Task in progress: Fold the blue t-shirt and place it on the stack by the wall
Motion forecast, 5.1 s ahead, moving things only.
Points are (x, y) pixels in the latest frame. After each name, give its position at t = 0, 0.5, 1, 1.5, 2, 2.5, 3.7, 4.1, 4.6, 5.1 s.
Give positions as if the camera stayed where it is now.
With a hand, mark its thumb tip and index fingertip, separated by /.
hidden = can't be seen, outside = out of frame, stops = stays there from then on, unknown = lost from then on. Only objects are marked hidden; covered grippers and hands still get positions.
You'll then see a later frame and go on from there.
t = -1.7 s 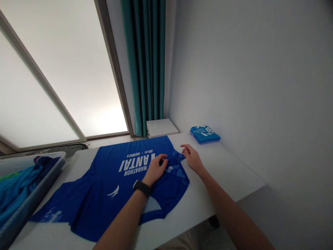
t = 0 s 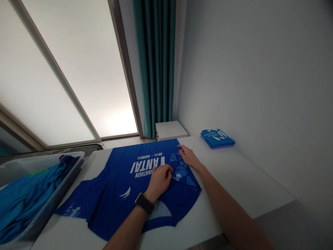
left hand: (169, 171)/(173, 172) (165, 174)/(168, 173) (168, 155)/(169, 154) (172, 154)/(171, 155) (170, 155)/(172, 154) (170, 155)/(172, 154) (171, 157)/(173, 159) (164, 180)/(169, 177) (164, 180)/(168, 180) (165, 180)/(167, 182)
right hand: (180, 151)/(177, 147) (181, 154)/(177, 154) (187, 152)/(180, 153) (185, 154)/(181, 154) (185, 153)/(183, 153) (183, 152)/(180, 153) (184, 153)/(180, 150) (178, 155)/(173, 151) (172, 160)/(168, 154) (181, 156)/(175, 152)

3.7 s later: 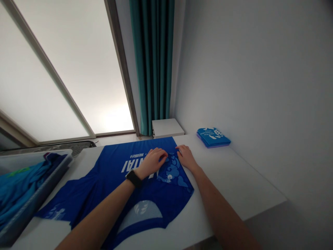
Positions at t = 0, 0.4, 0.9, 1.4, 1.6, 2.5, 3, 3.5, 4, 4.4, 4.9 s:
left hand: (164, 156)/(166, 158) (156, 179)/(161, 177) (156, 180)/(160, 180) (157, 179)/(159, 182) (157, 179)/(158, 181) (155, 179)/(157, 180) (155, 179)/(157, 181) (152, 176)/(156, 177) (157, 158)/(157, 162) (162, 158)/(161, 161) (160, 158)/(160, 158)
right hand: (179, 152)/(175, 149) (172, 154)/(167, 149) (165, 159)/(162, 152) (175, 155)/(169, 150) (177, 163)/(170, 156) (188, 178)/(181, 171) (166, 171)/(166, 160) (172, 166)/(170, 155) (170, 172)/(168, 160) unknown

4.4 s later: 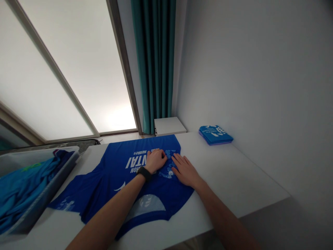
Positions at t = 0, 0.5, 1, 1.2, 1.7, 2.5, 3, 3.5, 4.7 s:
left hand: (165, 155)/(164, 158) (163, 155)/(163, 155) (175, 163)/(174, 154) (175, 163)/(173, 153) (175, 164)/(174, 153) (176, 166)/(176, 156) (176, 166)/(176, 156) (168, 157)/(169, 148) (142, 178)/(148, 168)

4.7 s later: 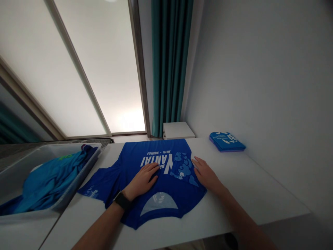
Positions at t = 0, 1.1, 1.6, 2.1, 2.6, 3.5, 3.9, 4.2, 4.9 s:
royal blue marathon t-shirt: (151, 176) (151, 176) (151, 176) (151, 176) (151, 176) (138, 182) (135, 183) stops
left hand: (156, 176)/(161, 167) (158, 178)/(161, 165) (154, 174)/(155, 162) (141, 168)/(140, 159) (149, 174)/(150, 162) (90, 183)/(97, 180) (75, 191)/(81, 189) (67, 196)/(70, 192) (60, 198)/(63, 192)
right hand: (194, 167)/(191, 159) (171, 167)/(175, 156) (171, 166)/(176, 156) (171, 168)/(176, 158) (171, 167)/(176, 157) (114, 192)/(108, 189) (98, 186)/(91, 187) (85, 192)/(81, 194) (92, 179)/(87, 179)

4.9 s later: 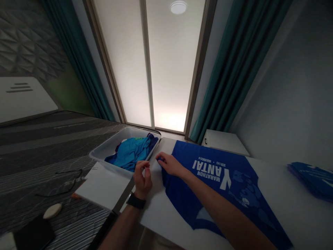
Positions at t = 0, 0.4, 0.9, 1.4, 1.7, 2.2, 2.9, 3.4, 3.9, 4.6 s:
royal blue marathon t-shirt: (207, 183) (207, 183) (208, 183) (210, 182) (208, 182) (204, 182) (208, 181) (216, 185) stops
left hand: (147, 168)/(149, 164) (148, 167)/(150, 164) (163, 165)/(165, 161) (172, 146)/(172, 146) (176, 147)/(175, 144) (174, 151)/(175, 148) (176, 153)/(177, 151) (181, 157)/(183, 154) (178, 154)/(181, 152) (179, 154)/(181, 151)
right hand: (159, 162)/(156, 160) (180, 160)/(175, 154) (181, 162)/(178, 165) (188, 156)/(188, 164) (192, 161)/(196, 167) (194, 164)/(195, 167) (214, 165)/(215, 157) (222, 168)/(223, 160) (205, 167)/(203, 161) (202, 160)/(199, 157)

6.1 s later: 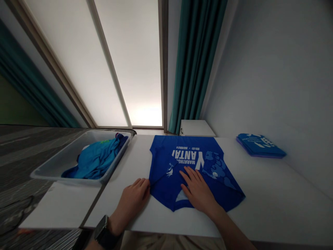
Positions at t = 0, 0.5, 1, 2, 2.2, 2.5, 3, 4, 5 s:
left hand: (147, 188)/(148, 191) (149, 174)/(148, 175) (155, 160)/(156, 162) (156, 163)/(156, 165) (156, 164)/(157, 166) (157, 165)/(157, 166) (157, 166)/(157, 168) (150, 188)/(150, 191) (154, 150)/(156, 148)
right hand: (182, 184)/(180, 172) (183, 183)/(180, 171) (183, 184)/(180, 172) (177, 159)/(177, 160) (176, 160)/(177, 160) (175, 161)/(175, 162) (180, 162)/(177, 157) (182, 164)/(178, 164) (178, 162)/(176, 162)

